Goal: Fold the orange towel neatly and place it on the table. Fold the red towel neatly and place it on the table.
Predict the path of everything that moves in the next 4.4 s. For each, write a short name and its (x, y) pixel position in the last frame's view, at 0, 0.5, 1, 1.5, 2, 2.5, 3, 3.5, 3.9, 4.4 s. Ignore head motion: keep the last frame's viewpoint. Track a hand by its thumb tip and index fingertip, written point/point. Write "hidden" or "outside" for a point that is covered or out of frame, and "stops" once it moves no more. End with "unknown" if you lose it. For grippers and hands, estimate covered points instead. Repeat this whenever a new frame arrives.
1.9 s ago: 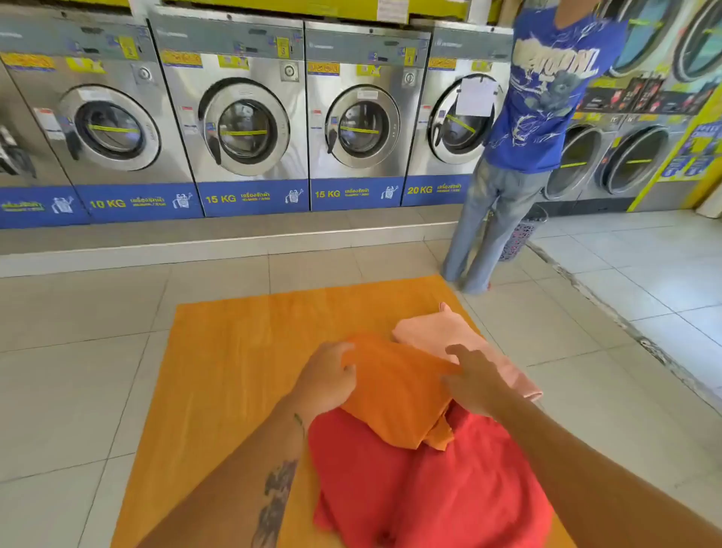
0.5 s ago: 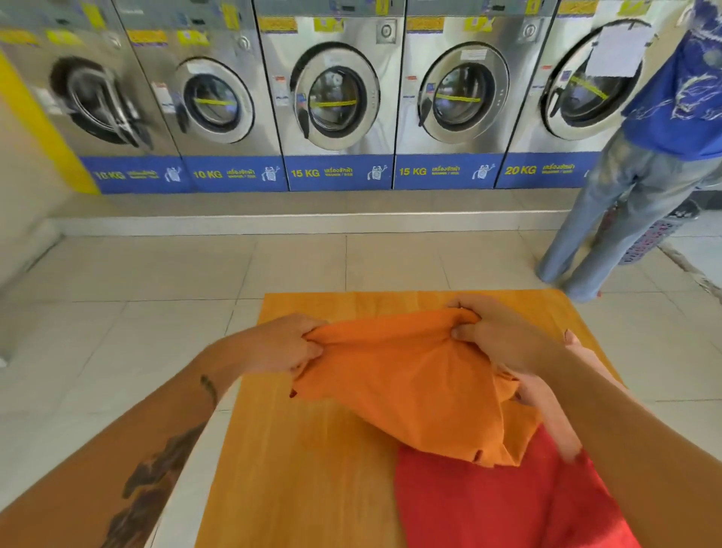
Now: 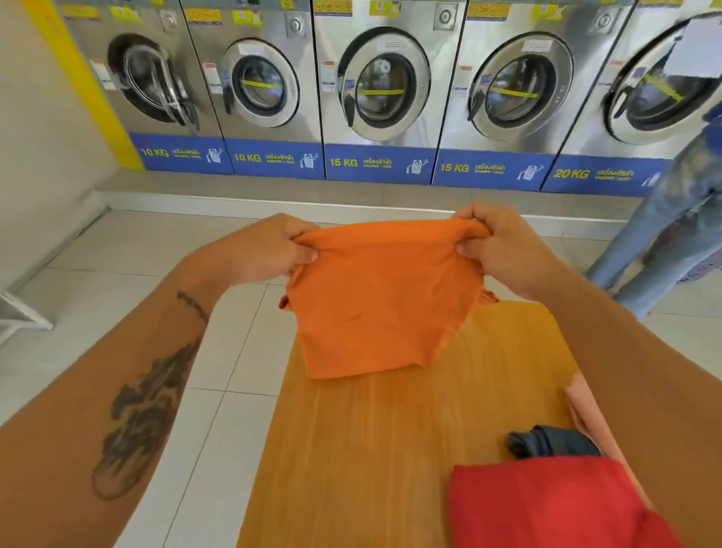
orange towel: (384, 294) (393, 449) (384, 459) (378, 422) (373, 332) (381, 335) (370, 333) stops
red towel with white trim: (657, 533) (657, 533) hidden hidden hidden hidden outside outside outside outside
left hand: (311, 259)/(322, 262) (312, 423)/(322, 416) (311, 418)/(313, 428) (315, 381)/(318, 361) (349, 326)/(347, 303) (348, 341)/(336, 320) (520, 539)/(499, 470) outside outside outside
right hand: (466, 253)/(449, 236) (455, 392)/(436, 387) (432, 420)/(431, 380) (417, 380)/(416, 373) (388, 340)/(392, 310) (435, 374)/(432, 340) outside/(656, 513) outside/(681, 520) outside outside

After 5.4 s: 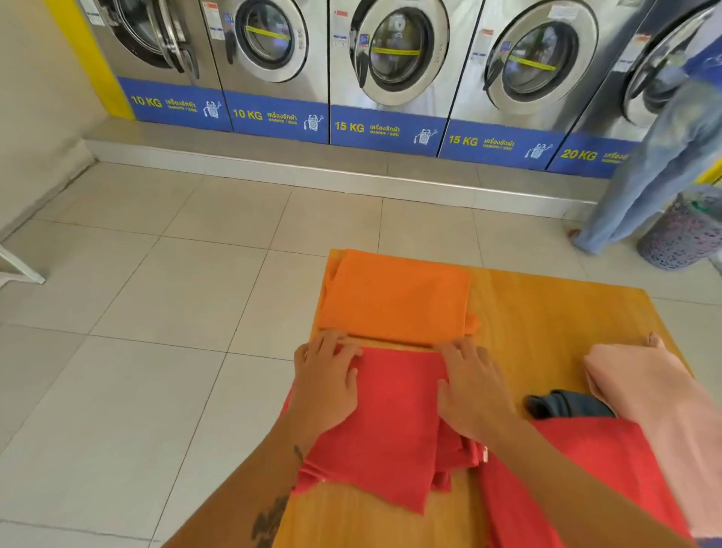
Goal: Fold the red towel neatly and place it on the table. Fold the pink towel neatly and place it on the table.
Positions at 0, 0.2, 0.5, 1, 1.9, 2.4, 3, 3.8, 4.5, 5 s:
red towel with white trim: (389, 420) (380, 420) (399, 412) (397, 406) stops
plain red towel: (587, 475) (587, 475) (587, 475) outside outside outside outside (394, 508) stops
pink towel: (666, 418) (666, 418) (666, 418) (666, 418) (666, 418) (666, 418) (666, 418) (666, 418) (677, 428) outside
left hand: (352, 370)/(358, 356) (349, 375)/(351, 359) (370, 369)/(372, 355) (515, 455)/(533, 425) outside/(568, 545) (338, 547)/(358, 510) outside/(346, 517) outside/(718, 481) (670, 510)/(709, 482) (683, 386)/outside
right hand: (441, 385)/(436, 349) (413, 422)/(404, 375) (448, 403)/(432, 360) (616, 474)/(586, 433) outside outside/(444, 506) outside/(429, 532) outside outside outside

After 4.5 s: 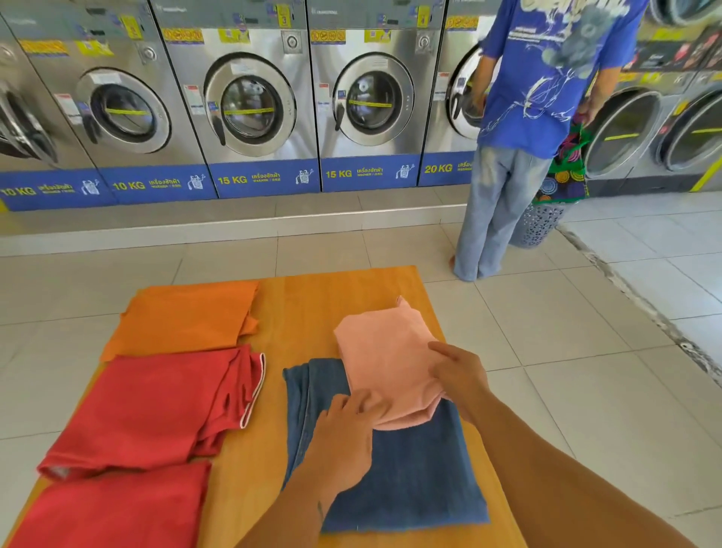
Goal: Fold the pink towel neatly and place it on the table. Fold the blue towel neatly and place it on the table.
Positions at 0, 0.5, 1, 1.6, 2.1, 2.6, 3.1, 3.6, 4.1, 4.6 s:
pink towel: (390, 364) (383, 357) (236, 464) outside outside stops
blue denim cloth: (395, 458) (395, 458) (395, 458) (395, 458) (395, 458) (395, 458) (386, 438) (372, 365) (357, 321) (357, 321)
left hand: (362, 427)/(390, 396) (287, 322)/(312, 272) (160, 435)/(172, 374) (42, 547)/(80, 509) (15, 520)/(48, 477) (216, 466)/(240, 421) (334, 457)/(310, 410) (330, 368)/(317, 332) (319, 331)/(306, 308) (251, 363)/(260, 342)
right hand: (439, 371)/(427, 344) (417, 314)/(365, 319) (299, 375)/(236, 403) outside (205, 527)/(181, 495) (375, 469)/(373, 424) (419, 442)/(426, 395) (406, 372)/(402, 326) (396, 329)/(398, 302) (354, 354)/(346, 322)

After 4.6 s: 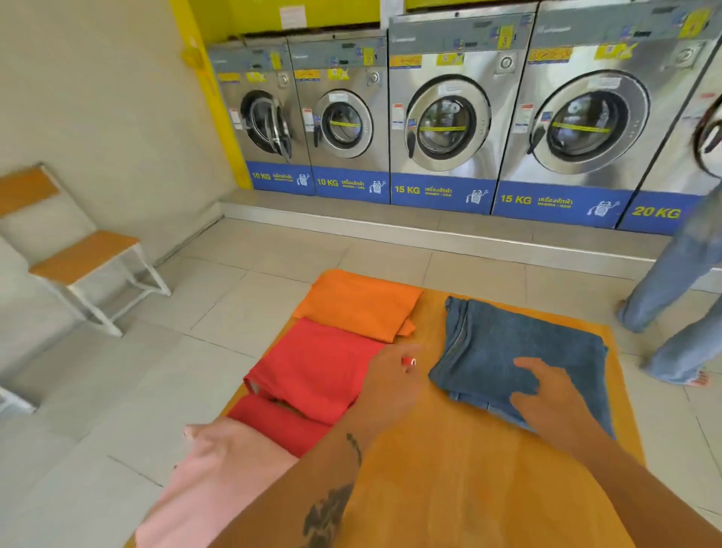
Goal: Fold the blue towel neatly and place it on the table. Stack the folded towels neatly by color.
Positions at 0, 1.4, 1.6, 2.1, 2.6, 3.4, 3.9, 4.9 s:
red towel with white trim: (316, 367) (316, 372) (321, 368) (334, 320) (365, 302) stops
plain red towel: (276, 424) (276, 424) (276, 424) (276, 424) (276, 424) (276, 424) (276, 420) (245, 384)
pink towel: (214, 486) (214, 486) (214, 486) (214, 486) (214, 486) (214, 486) (229, 509) (237, 458)
left hand: (413, 367)/(424, 350) (291, 355)/(305, 330) (287, 351)/(299, 323) (297, 305)/(303, 282) (327, 298)/(331, 281) (258, 402)/(275, 381) (259, 413)/(272, 395) (249, 424)/(265, 389)
right hand: (516, 400)/(513, 363) (343, 379)/(361, 350) (356, 384)/(363, 346) (368, 327)/(369, 291) (380, 314)/(398, 296) (333, 419)/(339, 404) (321, 455)/(326, 445) (322, 443)/(321, 428)

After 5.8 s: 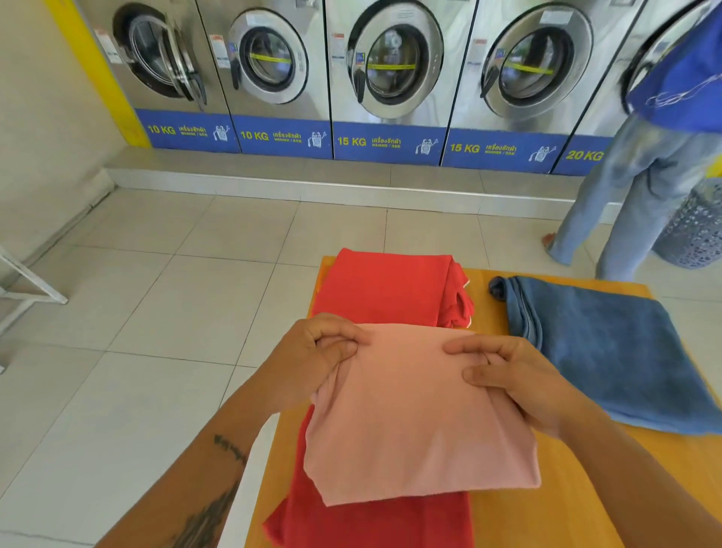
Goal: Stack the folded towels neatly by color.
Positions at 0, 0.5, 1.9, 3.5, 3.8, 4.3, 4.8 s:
pink towel: (417, 412) (397, 294) (405, 252) (415, 210) (405, 286) (399, 282) (456, 311)
left hand: (355, 346)/(372, 340) (358, 251)/(375, 252) (372, 188)/(389, 172) (354, 118)/(383, 105) (377, 266)/(389, 223) (393, 320)/(387, 265) (319, 419)/(320, 381)
right hand: (461, 378)/(446, 353) (441, 269)/(422, 259) (442, 197)/(430, 180) (469, 100)/(459, 114) (436, 262)/(414, 234) (420, 332)/(416, 275) (433, 403)/(429, 361)

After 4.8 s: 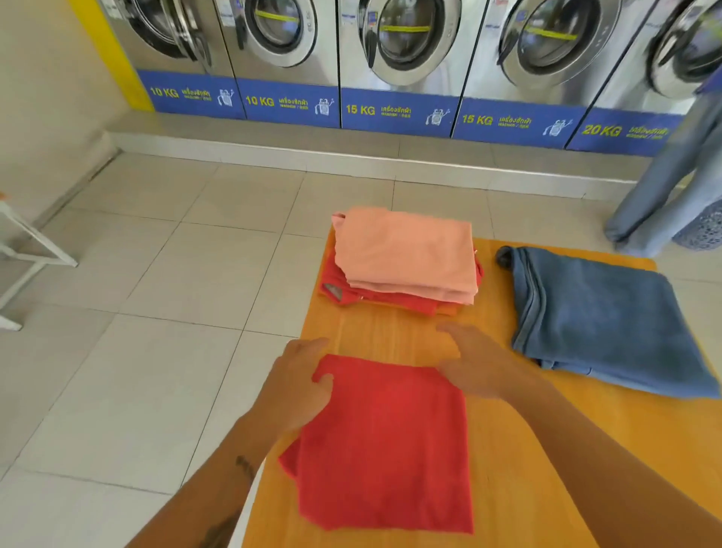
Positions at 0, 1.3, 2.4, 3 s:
plain red towel: (386, 443) (402, 243) (402, 260) (395, 256)
left hand: (328, 373)/(330, 339) (354, 197)/(364, 165) (379, 233)/(373, 214) (360, 217)/(356, 216)
right hand: (437, 362)/(434, 324) (452, 211)/(462, 179) (404, 219)/(409, 213) (418, 244)/(434, 223)

